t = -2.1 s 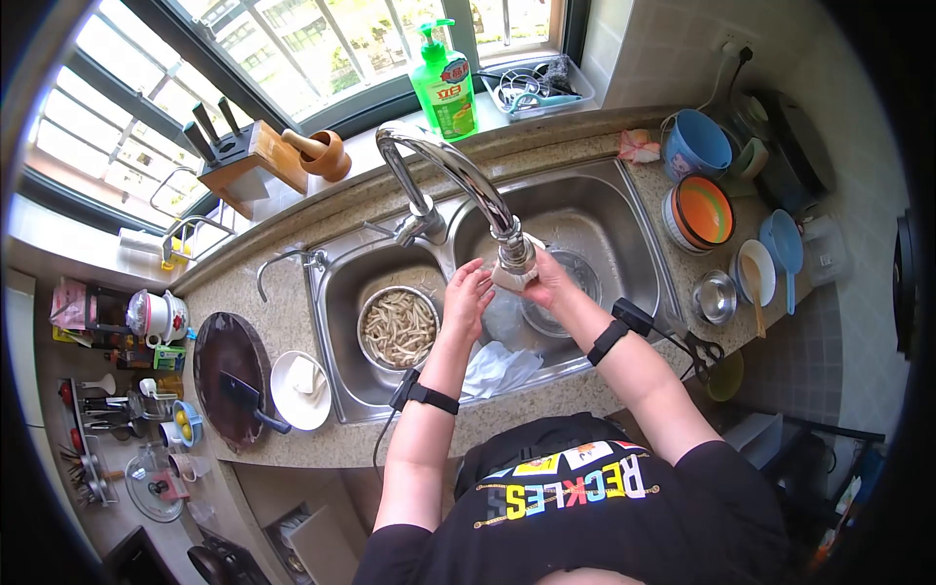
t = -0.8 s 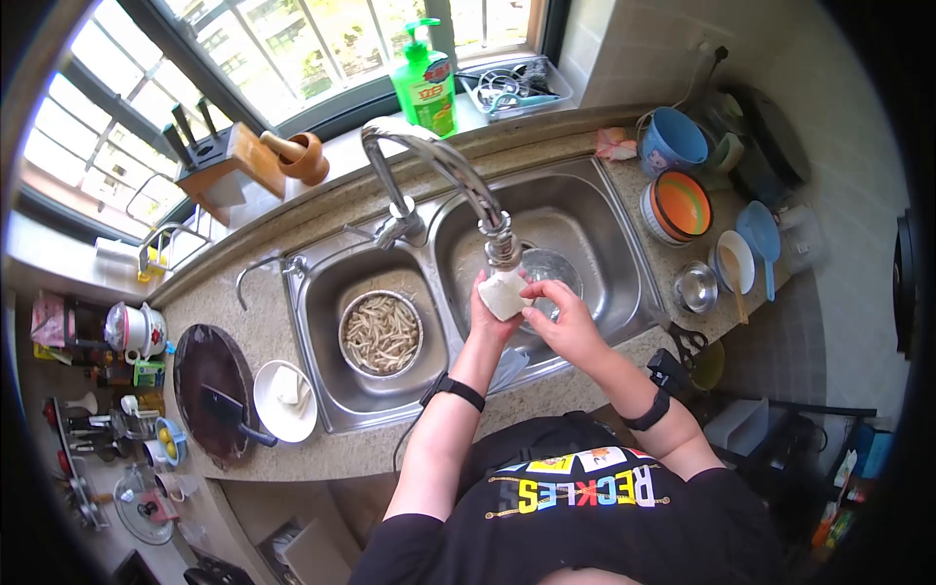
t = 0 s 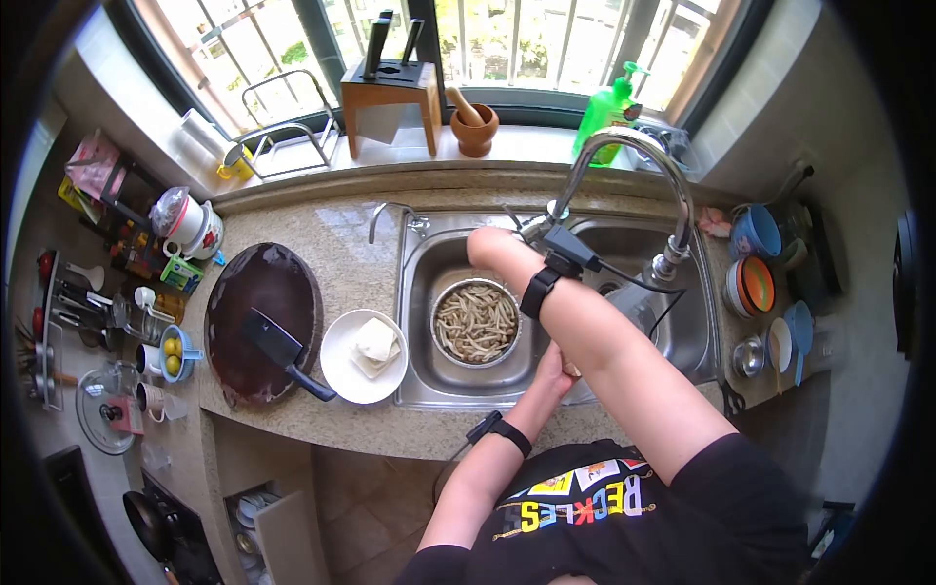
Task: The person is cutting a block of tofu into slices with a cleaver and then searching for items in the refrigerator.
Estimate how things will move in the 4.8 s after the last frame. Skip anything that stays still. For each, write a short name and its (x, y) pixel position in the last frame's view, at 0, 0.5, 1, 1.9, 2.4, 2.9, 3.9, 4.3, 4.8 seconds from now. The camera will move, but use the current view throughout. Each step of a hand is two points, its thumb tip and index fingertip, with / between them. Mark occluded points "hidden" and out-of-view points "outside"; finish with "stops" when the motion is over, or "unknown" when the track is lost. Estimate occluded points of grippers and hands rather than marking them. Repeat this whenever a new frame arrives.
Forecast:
white tofu block: (569, 364) (572, 365) (604, 341) (648, 364) (646, 361) (427, 346) (237, 323) (439, 360) (398, 363)
black cleaver: (281, 347) (281, 347) (281, 347) (281, 347) (281, 347) (281, 347) (304, 296) (537, 334) (511, 347)
chrome faucet lever: (512, 216) (529, 206) (521, 208) stops
left hand: (566, 323)/(582, 323) (558, 322)/(575, 324) (580, 306)/(600, 310) (629, 338)/(611, 328) (618, 336)/(626, 340) (401, 316)/(431, 311) (220, 301)/(240, 290) (418, 330)/(448, 327) (368, 325)/(419, 331)
right hand: (479, 251)/(479, 246) (491, 218)/(498, 210) (632, 355)/(634, 342) (653, 356)/(644, 344) (635, 364)/(644, 342) (455, 359)/(472, 333) (338, 375)/(330, 342) (518, 419)/(540, 401) (506, 413)/(514, 399)

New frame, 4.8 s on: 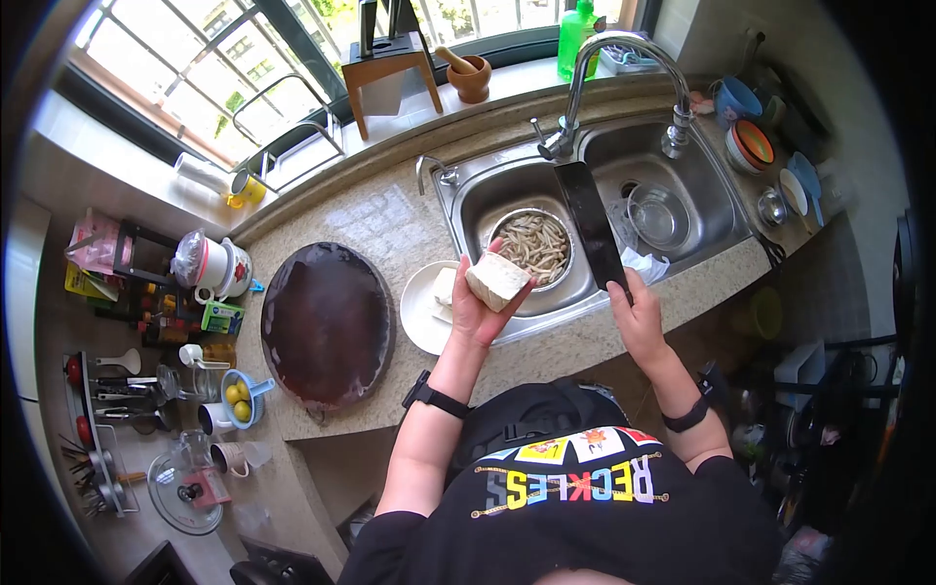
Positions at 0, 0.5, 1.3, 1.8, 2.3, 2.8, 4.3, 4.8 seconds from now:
white tofu block: (496, 281) (460, 291) (457, 299) (456, 298) (445, 303) (431, 314) (425, 349) (422, 342)
black cleaver: (591, 227) (525, 260) (483, 303) (482, 305) (477, 306) (465, 312) (460, 331) (458, 330)
left hand: (458, 253)/(503, 246) (426, 270)/(469, 256) (423, 278)/(458, 263) (425, 277)/(456, 265) (413, 283)/(442, 275) (398, 293)/(430, 285) (401, 331)/(422, 305) (401, 330)/(416, 313)
right hand: (613, 281)/(612, 269) (568, 303)/(565, 286) (546, 328)/(537, 312) (546, 326)/(536, 308) (529, 330)/(519, 316) (512, 337)/(506, 325) (492, 348)/(496, 351) (489, 349)/(492, 351)

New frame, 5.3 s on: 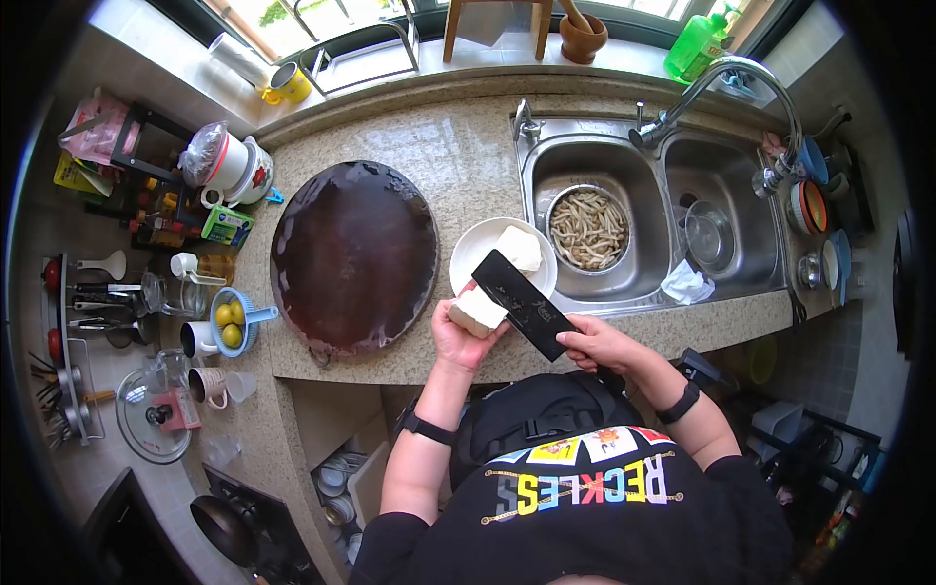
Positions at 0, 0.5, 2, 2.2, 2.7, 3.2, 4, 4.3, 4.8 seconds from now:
white tofu block: (477, 310) (479, 311) (435, 312) (463, 298) (494, 282) stops
black cleaver: (524, 306) (538, 297) (553, 284) (548, 280) (540, 299) (537, 304) (538, 302) stops
left hand: (452, 297)/(477, 274) (455, 298)/(480, 273) (405, 290)/(433, 288) (424, 265)/(459, 274) (457, 245)/(495, 259) stops
right hand: (559, 336)/(557, 337) (572, 328)/(568, 329) (580, 325)/(567, 312) (578, 328)/(568, 317) (595, 342)/(589, 329) (593, 342)/(588, 328) (594, 339)/(588, 325) (593, 339)/(587, 325) (582, 338)/(579, 326)

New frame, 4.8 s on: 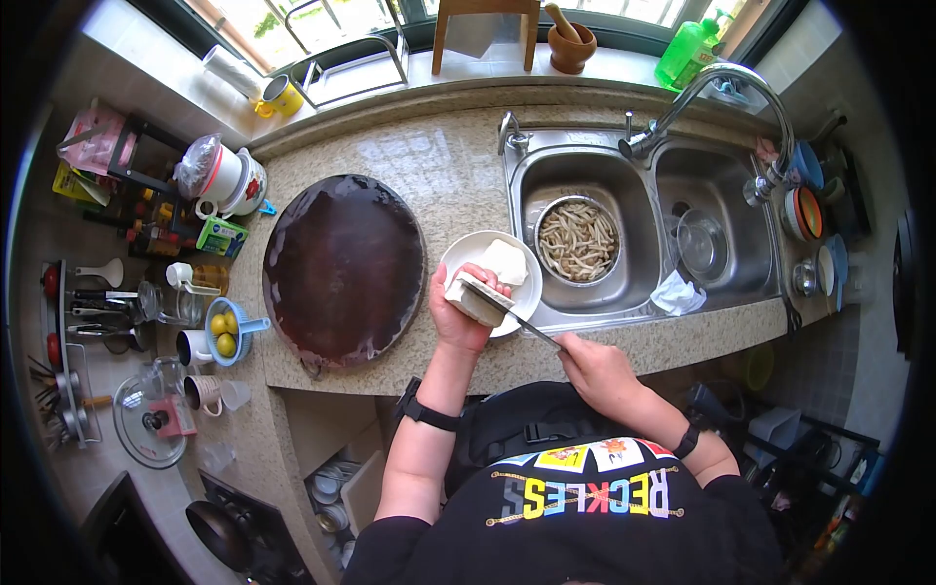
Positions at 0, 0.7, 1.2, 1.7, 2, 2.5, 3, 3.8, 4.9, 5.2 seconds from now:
white tofu block: (477, 298) (477, 303) (478, 305) (476, 313) (477, 314) (460, 327) (451, 329) (449, 324) (470, 294) (469, 294)
black cleaver: (513, 314) (499, 313) (500, 316) (495, 322) (496, 322) (502, 319) (510, 308) (525, 290) (509, 316) (508, 318)
left hand: (440, 260)/(480, 277) (435, 266)/(479, 278) (434, 288)/(468, 269) (449, 301)/(460, 281) (459, 299)/(460, 283) (443, 307)/(453, 288) (438, 314)/(456, 292) (405, 287)/(444, 298) (421, 261)/(458, 270) (418, 262)/(457, 271)
right hand: (564, 353)/(561, 341) (549, 348)/(550, 339) (542, 348)/(545, 340) (538, 352)/(541, 345) stops

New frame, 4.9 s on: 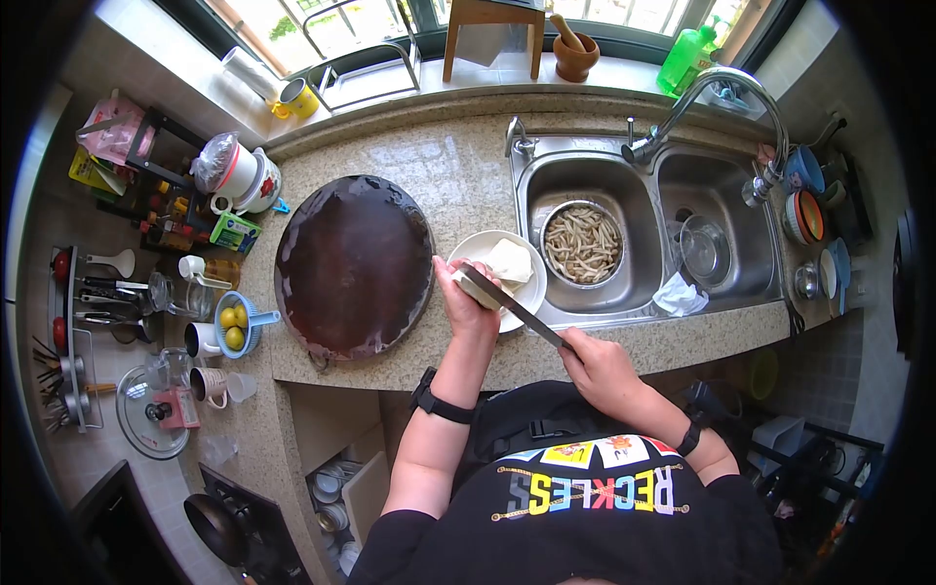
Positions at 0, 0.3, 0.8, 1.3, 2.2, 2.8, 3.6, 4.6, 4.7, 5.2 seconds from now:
white tofu block: (477, 287) (476, 286) (473, 287) (469, 285) (472, 287) (474, 291) (476, 292) (475, 296) (464, 298) (452, 306)
black cleaver: (513, 306) (512, 308) (508, 311) (501, 310) (498, 305) (496, 306) (494, 303) (501, 301) stops
left hand: (431, 254)/(466, 263) (428, 255)/(465, 264) (425, 256)/(463, 264) (422, 256)/(461, 263) (423, 257)/(462, 265) (426, 267)/(461, 266) (432, 269)/(466, 261) (462, 275)/(467, 260) (449, 276)/(463, 260) (428, 276)/(474, 255)
right hand: (564, 350)/(564, 338) (563, 351)/(562, 338) (561, 352)/(558, 340) (557, 350)/(553, 336) (544, 342)/(544, 331) (540, 342)/(542, 330) (535, 338)/(541, 331) (533, 335)/(535, 330) (534, 336)/(535, 333) (543, 334)/(542, 334)

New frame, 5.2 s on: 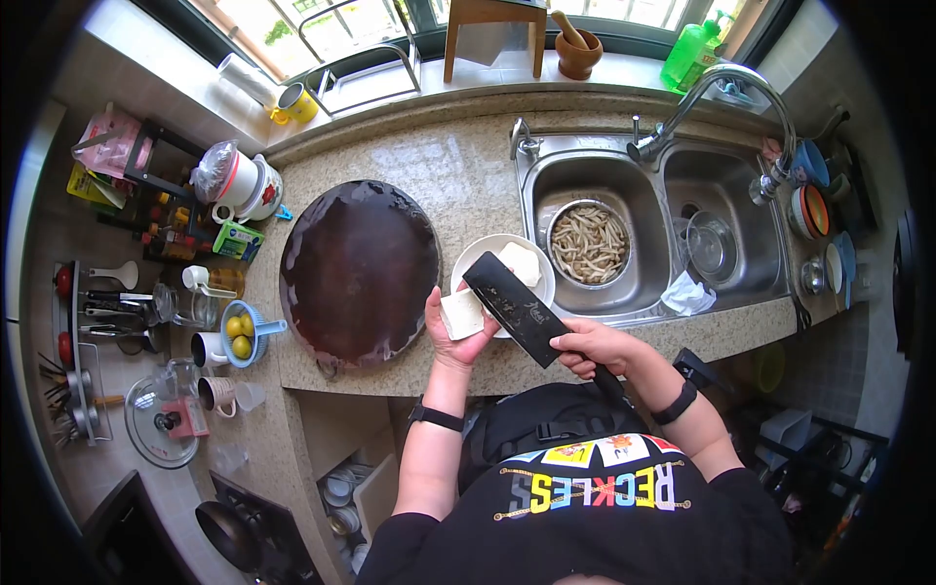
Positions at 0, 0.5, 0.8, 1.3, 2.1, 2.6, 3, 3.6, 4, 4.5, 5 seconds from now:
white tofu block: (461, 314) (466, 309) (452, 297) (448, 284) (464, 315) (433, 314) (459, 286) (497, 292) (490, 292) (502, 297) (502, 297)
black cleaver: (516, 309) (523, 297) (548, 283) (568, 287) (568, 292) (571, 292) (576, 291) (582, 286) (590, 276) (676, 242) (652, 159)
white tofu slice: hidden (484, 290) (482, 277) (481, 272) (506, 300) (516, 302) stops
left hand: (436, 284)/(482, 261) (442, 278)/(478, 262) (438, 261)/(473, 255) (442, 247)/(477, 247) (467, 283)/(489, 281) (422, 284)/(454, 268) (465, 254)/(473, 245) (529, 309)/(520, 271) (514, 311)/(500, 283) (498, 283)/(502, 270) (528, 321)/(537, 316)
right hand: (553, 340)/(552, 340) (554, 334)/(550, 331) (572, 321)/(567, 316) (587, 328)/(583, 322) (586, 335)/(583, 324) (589, 335)/(584, 325) (593, 337)/(588, 326) (598, 334)/(591, 318) (606, 323)/(599, 308) (677, 277)/(677, 268) (665, 179)/(661, 171)

